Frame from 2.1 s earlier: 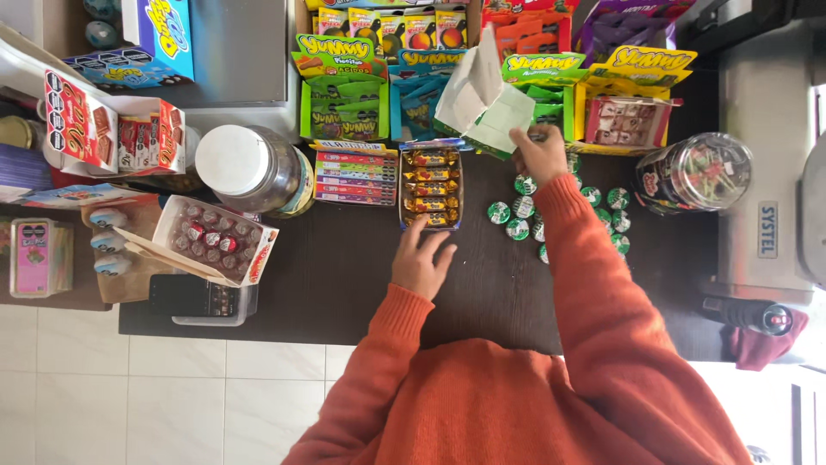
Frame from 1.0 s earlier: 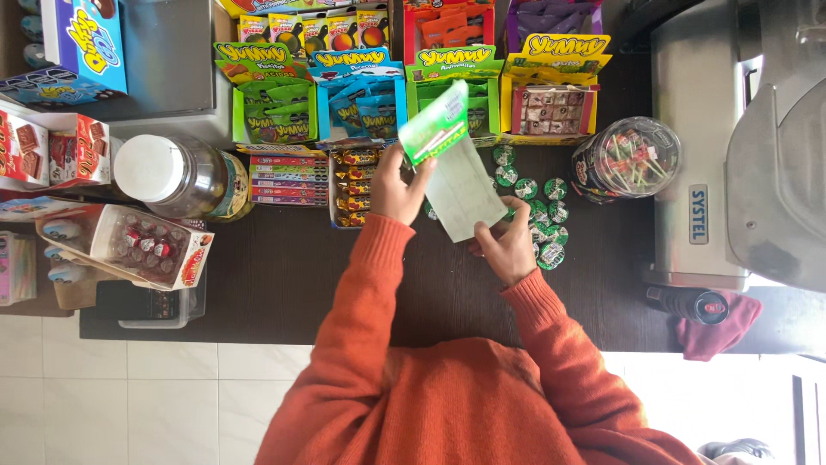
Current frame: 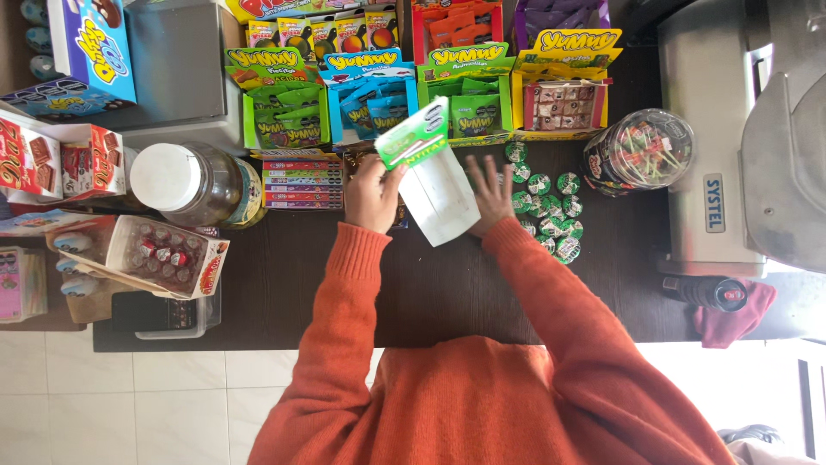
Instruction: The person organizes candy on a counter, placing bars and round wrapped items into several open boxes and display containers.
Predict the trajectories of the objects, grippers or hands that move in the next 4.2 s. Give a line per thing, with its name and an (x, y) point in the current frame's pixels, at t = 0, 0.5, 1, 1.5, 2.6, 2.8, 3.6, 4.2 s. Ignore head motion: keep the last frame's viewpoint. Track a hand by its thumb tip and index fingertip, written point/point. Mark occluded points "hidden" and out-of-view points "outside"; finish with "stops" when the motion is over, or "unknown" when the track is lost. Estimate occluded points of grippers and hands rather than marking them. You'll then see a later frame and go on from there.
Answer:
green and white Mentitas display box: (432, 181) (454, 191) (449, 184) (451, 181) (461, 186) (465, 180) (476, 183) (476, 190)
round green mint pack: hidden hidden hidden hidden (507, 205) (523, 189) (464, 181) (458, 182)
left hand: (399, 162)/(399, 162) (429, 173)/(424, 175) (425, 162)/(420, 157) (422, 156)/(420, 152) (430, 166)/(430, 152) (436, 167)/(426, 140) (449, 170)/(445, 156) (450, 168)/(449, 155)
right hand: (460, 212)/(454, 171) (483, 203)/(487, 165) (474, 204)/(465, 183) (480, 229)/(480, 195) (502, 213)/(502, 198) (507, 197)/(514, 183) (462, 185)/(465, 176) (483, 198)/(481, 177)

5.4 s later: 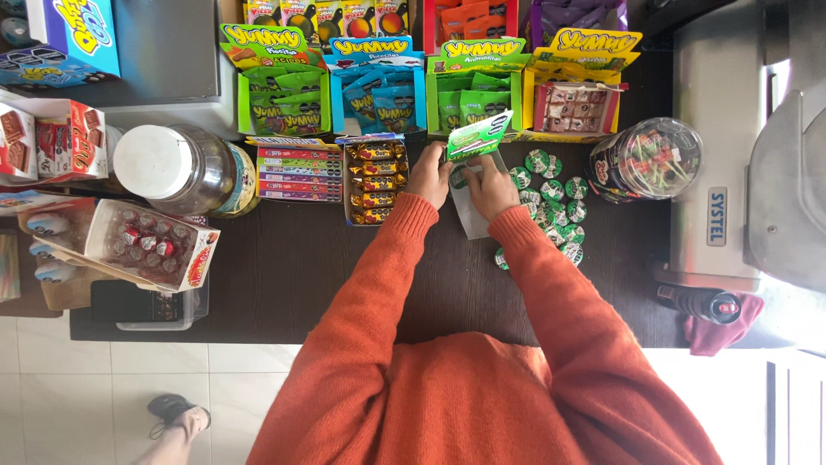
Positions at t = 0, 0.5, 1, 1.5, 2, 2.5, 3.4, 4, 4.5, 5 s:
green and white Mentitas display box: (480, 178) (479, 182) (457, 177) (446, 178) (476, 185) (475, 184) (478, 178) (480, 188) stops
round green mint pack: (460, 177) (460, 177) (435, 179) (423, 181) (456, 183) (459, 172) stops
round green mint pack: (474, 173) (483, 192) (465, 193) (451, 196) (478, 196) (477, 188) (476, 174) (481, 169) stops
round green mint pack: hidden hidden hidden (481, 183) (519, 185) (474, 184) (465, 180) hidden hidden hidden
round green mint pack: hidden hidden hidden hidden (540, 159) (540, 159) (540, 159) (540, 159) (533, 160) (495, 184)
left hand: (450, 160)/(448, 147) (448, 160)/(448, 150) (421, 152)/(424, 144) (413, 158)/(415, 147) (447, 157)/(449, 146) (450, 160)/(447, 147) (451, 163)/(447, 147) (459, 165)/(446, 142) (450, 205)/(428, 164) (459, 222)/(458, 207)
right hand: (466, 173)/(470, 165) (482, 189)/(476, 179) (502, 188)/(494, 172) (472, 194)/(473, 171) (519, 186)/(520, 168) (465, 202)/(464, 194) (460, 195)/(465, 187) (507, 195)/(510, 191) (531, 178)/(531, 155) (497, 186)/(502, 171)

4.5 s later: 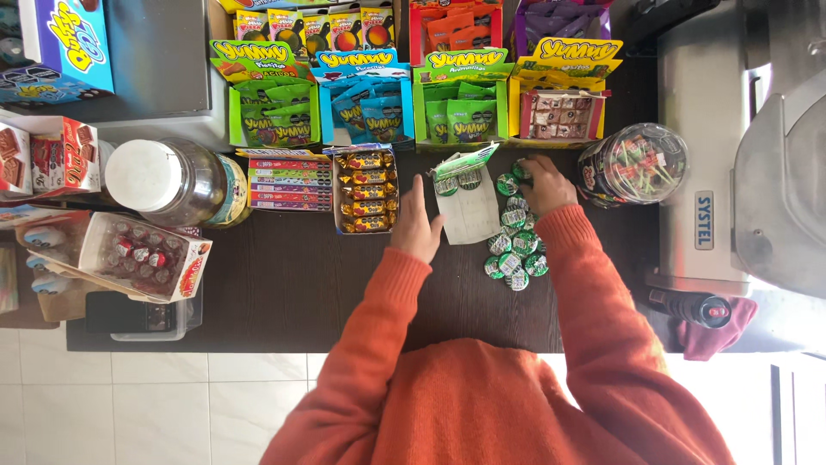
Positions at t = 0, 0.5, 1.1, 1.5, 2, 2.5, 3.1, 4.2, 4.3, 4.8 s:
round green mint pack: (523, 169) (484, 194) (474, 178) stops
small stack of round green mint packs: hidden hidden hidden hidden hidden (502, 254) (499, 253) (479, 232) (473, 234) (445, 200)
left hand: (440, 216)/(417, 176) (450, 232)/(449, 217) (448, 231)/(449, 223) (451, 226)/(440, 206) (499, 281)/(500, 245) (502, 276)/(499, 240) (501, 259)/(496, 236) (481, 247)/(481, 228) (477, 246)/(468, 220) (444, 248)/(445, 239)
right hand: (521, 187)/(521, 164) (487, 195)/(491, 181) (471, 187)/(473, 185) (533, 206)/(531, 194) (520, 273)/(528, 222) (523, 265)/(520, 236) (529, 250)/(526, 231) (490, 231)/(483, 221) (479, 230)/(476, 218) (449, 199)/(455, 187)

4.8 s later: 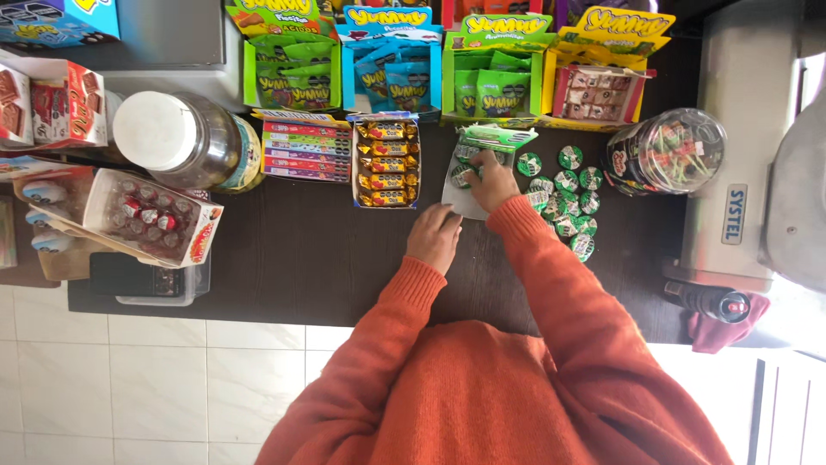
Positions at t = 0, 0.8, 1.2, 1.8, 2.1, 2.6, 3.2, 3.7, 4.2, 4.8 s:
small stack of round green mint packs: hidden hidden (563, 192) (570, 193) (571, 194) (557, 195) (509, 173) (492, 177) stops
left hand: (459, 226)/(460, 217) (464, 234)/(469, 224) (503, 244)/(504, 237) (525, 222)/(532, 182) (538, 211)/(536, 195) (545, 205)/(535, 188) (491, 209)/(488, 197) (483, 215)/(476, 214) (472, 199)/(467, 191) (474, 209)/(474, 204)
right hand: (467, 175)/(473, 163) (467, 179)/(470, 167) (556, 204)/(548, 175) (570, 198)/(574, 183) (577, 199)/(580, 184) (564, 205)/(574, 181) (517, 171)/(514, 155) (499, 173)/(494, 165) (490, 192)/(496, 167) (495, 194)/(498, 179)

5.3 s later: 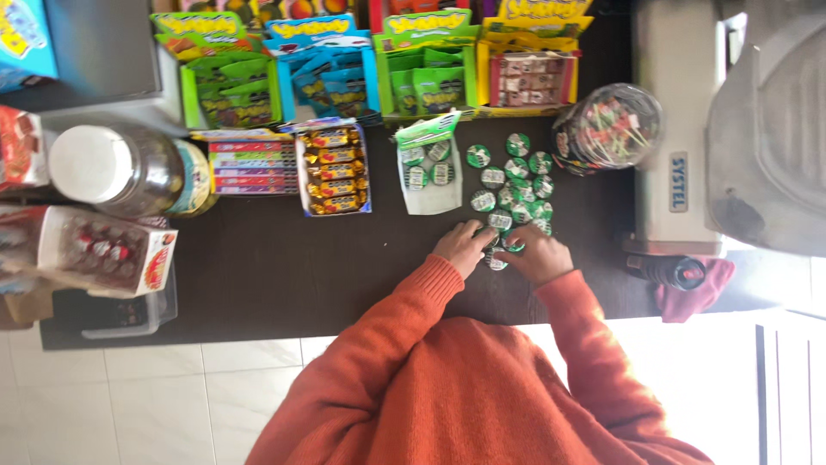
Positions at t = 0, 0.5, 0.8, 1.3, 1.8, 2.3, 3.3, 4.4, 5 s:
small stack of round green mint packs: hidden (490, 242) (500, 227) (501, 225) (482, 233) (459, 231) (432, 223) (426, 191) (422, 196)
small stack of round green mint packs: (497, 258) (503, 263) (522, 246) (523, 243) (512, 246) (495, 236) (490, 234) (452, 178) (444, 188)
left hand: (482, 255)/(494, 234) (484, 253)/(494, 228) (489, 240)/(502, 212) (495, 238)/(503, 212) (480, 246)/(483, 217) (461, 244)/(461, 214) (438, 235)/(434, 207) (419, 193)/(432, 181) (432, 200)/(430, 180)
right hand: (496, 253)/(508, 242) (491, 276)/(502, 250) (508, 257)/(517, 231) (513, 256)/(519, 219) (505, 261)/(505, 233) (478, 247)/(485, 228) (481, 244)/(486, 222) (449, 195)/(442, 162) (452, 203)/(435, 169)

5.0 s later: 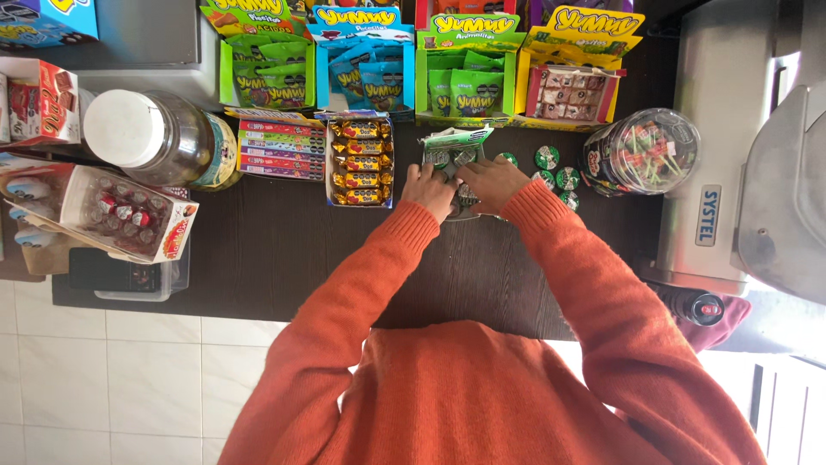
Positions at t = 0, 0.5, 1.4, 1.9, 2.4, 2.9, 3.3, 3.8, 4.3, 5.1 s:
small stack of round green mint packs: (466, 195) (463, 200) (455, 209) stops
left hand: (453, 205)/(453, 185) (426, 204)/(435, 201) (430, 202)/(436, 191) (429, 201)/(437, 189) (431, 191)/(441, 184) (427, 195)/(441, 170) (424, 193)/(427, 189) (430, 198)/(426, 191) (430, 205)/(424, 195) (442, 249)/(453, 227)
right hand: (472, 210)/(460, 175) (467, 215)/(452, 183) (467, 205)/(453, 196) (466, 199)/(458, 198) (466, 190)/(454, 184) (468, 178)/(466, 167) (475, 186)/(476, 177) (462, 201)/(471, 188) (453, 209)/(470, 183) (524, 216)/(535, 193)

